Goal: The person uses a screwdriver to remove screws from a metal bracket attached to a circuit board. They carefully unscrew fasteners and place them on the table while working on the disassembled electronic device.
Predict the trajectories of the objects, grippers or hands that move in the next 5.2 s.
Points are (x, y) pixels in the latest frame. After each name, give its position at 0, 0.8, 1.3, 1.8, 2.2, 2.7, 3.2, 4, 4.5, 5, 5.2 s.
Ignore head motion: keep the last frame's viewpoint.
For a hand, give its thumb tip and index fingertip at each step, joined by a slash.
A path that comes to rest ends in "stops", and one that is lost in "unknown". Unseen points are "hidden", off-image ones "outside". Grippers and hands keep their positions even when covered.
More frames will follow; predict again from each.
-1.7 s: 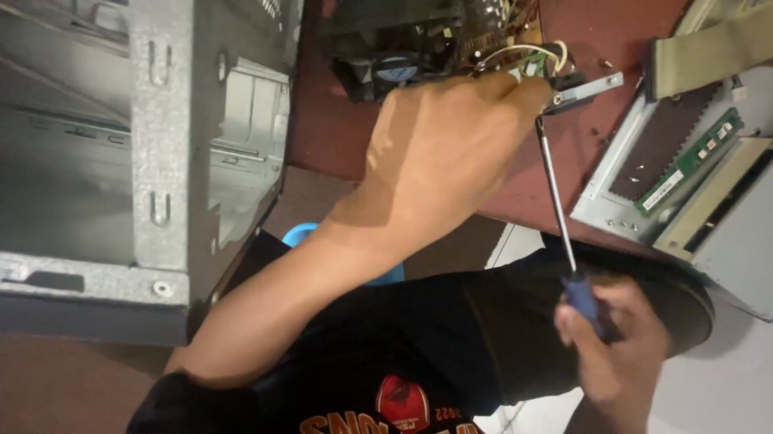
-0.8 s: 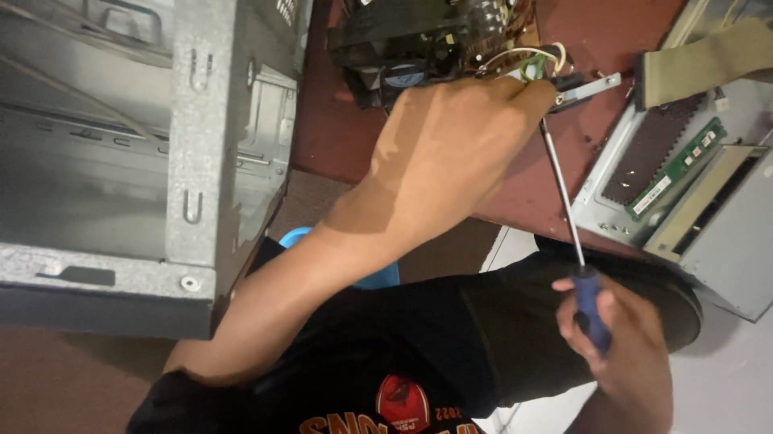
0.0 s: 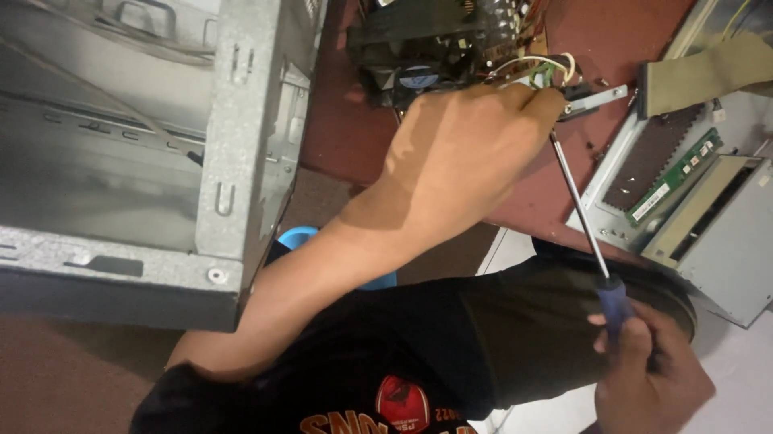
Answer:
blue-handled screwdriver: (605, 274) (603, 273) (602, 271) (594, 265) (596, 267) (576, 264) (575, 266) (556, 283) (695, 298) (641, 277) (620, 286)
power supply circuit board with metal bracket: (489, 39) (484, 35) (479, 30) (477, 27) (477, 29) (476, 27) (478, 30) (470, 24) stops
left hand: (487, 130)/(522, 126) (497, 133)/(526, 126) (500, 121)/(522, 126) (497, 123)/(522, 128) (493, 125)/(519, 130) (510, 114)/(523, 119) (511, 144)/(549, 104) (466, 127)/(527, 109) (593, 185)/(629, 162) (577, 160)/(625, 117) (596, 227)/(613, 237)
right hand: (636, 314)/(607, 306) (598, 322)/(635, 318) (591, 321)/(641, 316) (636, 309)/(601, 305) (600, 312)/(617, 309) (577, 314)/(583, 299) (598, 309)/(577, 299) (594, 332)/(543, 304) (662, 335)/(653, 303) (636, 313)/(635, 295) (622, 321)/(621, 301)

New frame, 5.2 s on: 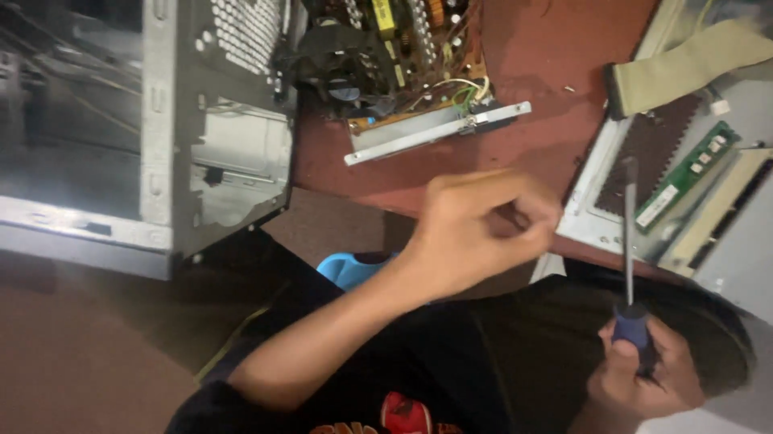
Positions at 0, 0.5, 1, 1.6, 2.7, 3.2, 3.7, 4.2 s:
blue-handled screwdriver: (629, 297) (557, 305) (548, 304) (570, 309) (542, 277) (539, 275) (545, 272) (564, 263)
small metal screw: hidden (476, 215) (460, 217) (518, 190) (510, 133) (515, 134) (514, 128) (516, 117)
left hand: (541, 219)/(548, 225) (454, 206)/(458, 201) (454, 215)/(456, 207) (510, 189)/(523, 183) (504, 141)/(524, 128) (509, 139)/(528, 130) (507, 141)/(528, 127) (513, 224)/(514, 214)
right hand: (629, 334)/(638, 316) (574, 340)/(576, 310) (565, 334)/(572, 312) (578, 342)/(583, 320) (552, 316)/(557, 298) (550, 314)/(545, 300) (557, 310)/(557, 296) (571, 299)/(581, 286)

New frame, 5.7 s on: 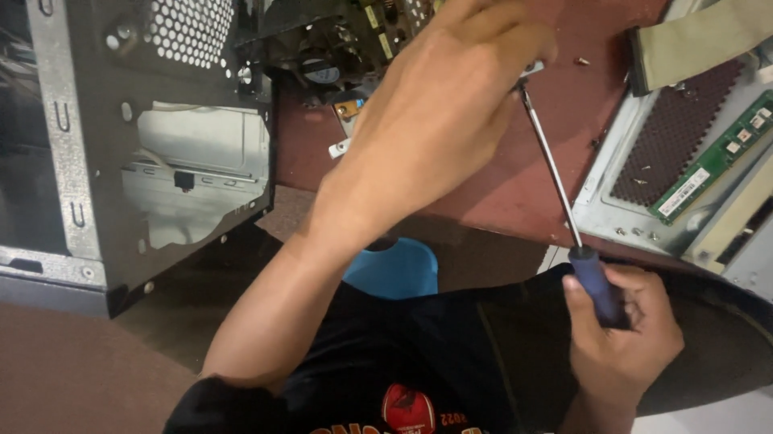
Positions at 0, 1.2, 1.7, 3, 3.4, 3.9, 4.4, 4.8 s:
blue-handled screwdriver: (579, 242) (602, 265) (602, 260) (609, 250) (601, 253) (604, 253) (605, 256) (596, 253)
left hand: (470, 79)/(531, 65) (455, 95)/(510, 88) (455, 85)/(514, 86) (444, 95)/outside (445, 108)/outside (443, 108)/outside (448, 100)/outside (441, 110)/outside
right hand: (576, 277)/(603, 279) (589, 311)/(632, 296) (587, 309)/(659, 311) (612, 313)/(650, 305) (594, 313)/(647, 307) (597, 319)/(642, 310) (595, 307)/(636, 308) (578, 306)/(637, 297)

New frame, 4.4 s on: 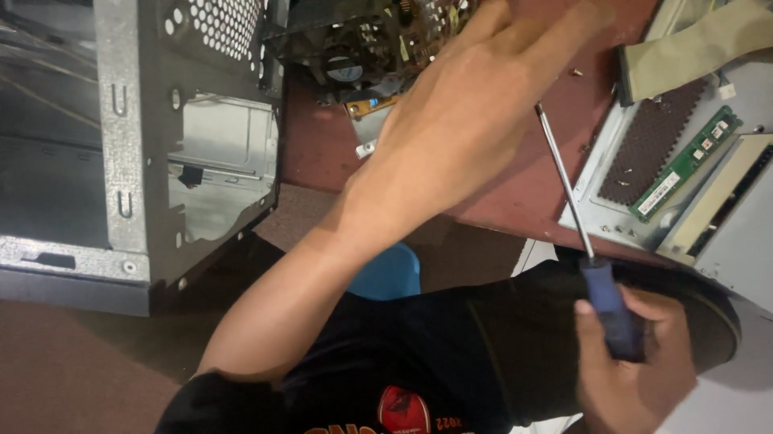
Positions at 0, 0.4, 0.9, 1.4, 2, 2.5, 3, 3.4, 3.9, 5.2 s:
blue-handled screwdriver: (591, 253) (582, 251) (583, 253) (573, 251) (579, 253) (580, 249) (564, 257) (580, 253) (557, 253) (576, 255)
left hand: (459, 104)/(595, 11) (454, 113)/(597, 6) (477, 91)/(568, 43) (458, 102)/(568, 41) (467, 103)/(574, 41) (459, 104)/(568, 50) (474, 100)/(558, 65) (472, 108)/(553, 87) (483, 108)/(546, 91) (497, 97)/(554, 82)
right hand: (583, 301)/(619, 301) (567, 300)/(620, 290) (587, 303)/(587, 293) (578, 317)/(578, 281) (590, 292)/(560, 279) (575, 286)/(602, 279) (590, 321)/(554, 291) (582, 292)/(563, 298) (580, 298)/(547, 275) (578, 297)/(597, 280)

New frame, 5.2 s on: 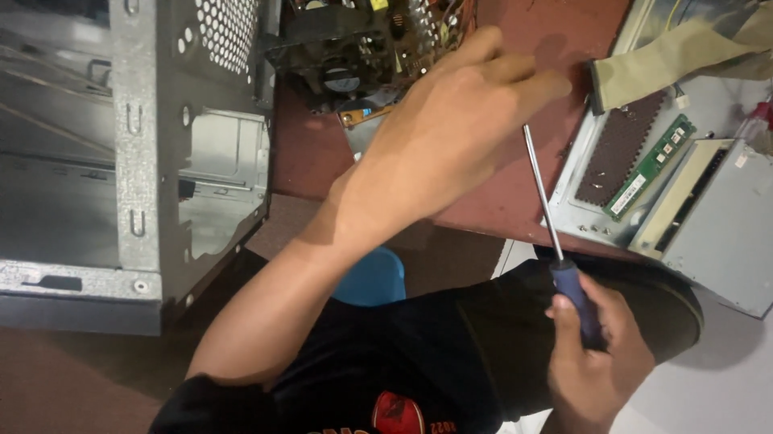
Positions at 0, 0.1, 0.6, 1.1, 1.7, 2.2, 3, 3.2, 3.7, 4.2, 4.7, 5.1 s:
blue-handled screwdriver: (559, 256) (563, 257) (557, 259) (551, 255) (563, 256) (559, 254) (571, 257) (572, 252) (573, 251) (569, 278) (518, 268) (519, 270)
power supply circuit board with metal bracket: (397, 47) (397, 47) (397, 49) (394, 47) (397, 49) (395, 49) (395, 46) (394, 45) (394, 44) (381, 50) (374, 60) (380, 60)
left hand: (486, 110)/(540, 97) (486, 113)/(544, 95) (491, 110)/(546, 97) (483, 119)/(543, 102) (483, 116)/(541, 96) (490, 114)/(531, 111) (493, 118)/(523, 112) (494, 117)/(529, 107) (492, 116)/(530, 104) (435, 127)/(468, 108) (430, 143)/(463, 124) (426, 121)/(446, 116)
right hand: (563, 295)/(579, 278) (569, 298)/(578, 273) (542, 305)/(562, 284) (575, 294)/(531, 282) (571, 292)/(575, 281) (582, 286)/(552, 279) (583, 293)/(581, 280) (588, 291)/(581, 282) (593, 289)/(569, 280) (586, 313)/(575, 296) (531, 307)/(536, 288) (530, 306)/(536, 285)

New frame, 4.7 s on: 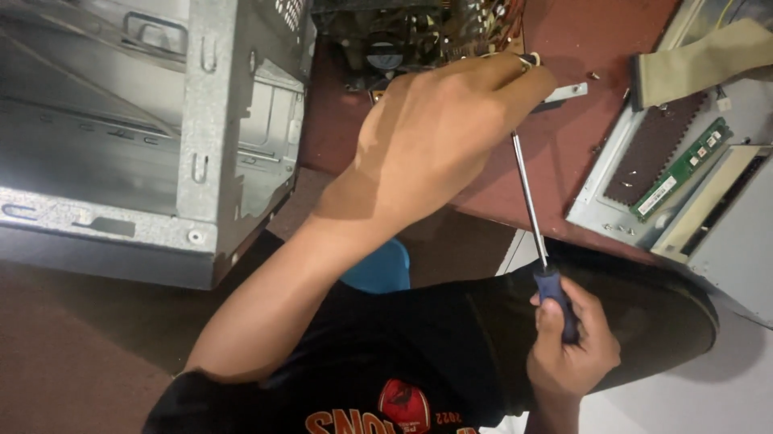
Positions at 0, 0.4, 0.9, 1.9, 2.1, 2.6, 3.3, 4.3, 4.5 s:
blue-handled screwdriver: (542, 260) (543, 262) (553, 268) (679, 328) (661, 323) (610, 302) (581, 295) (531, 258) (529, 254)
power supply circuit board with metal bracket: (440, 24) (441, 27) (443, 27) (475, 66) stops
small metal screw: hidden hidden hidden hidden hidden hidden (552, 189) (487, 126) (482, 122)
left hand: (476, 121)/(516, 102) (473, 99)/(495, 95) (466, 101)/(476, 116) (573, 172)/(593, 154) (563, 170)/(586, 160) (579, 184)/(579, 171) (544, 185)/(554, 183) (486, 157)/(493, 131) (483, 156)/(490, 127)
right hand: (554, 300)/(559, 281) (553, 299)/(559, 279) (536, 286)/(572, 285) (641, 341)/(670, 353) (630, 334)/(661, 342) (600, 317)/(627, 320) (577, 311)/(602, 312) (529, 283)/(551, 275) (526, 280)/(544, 272)

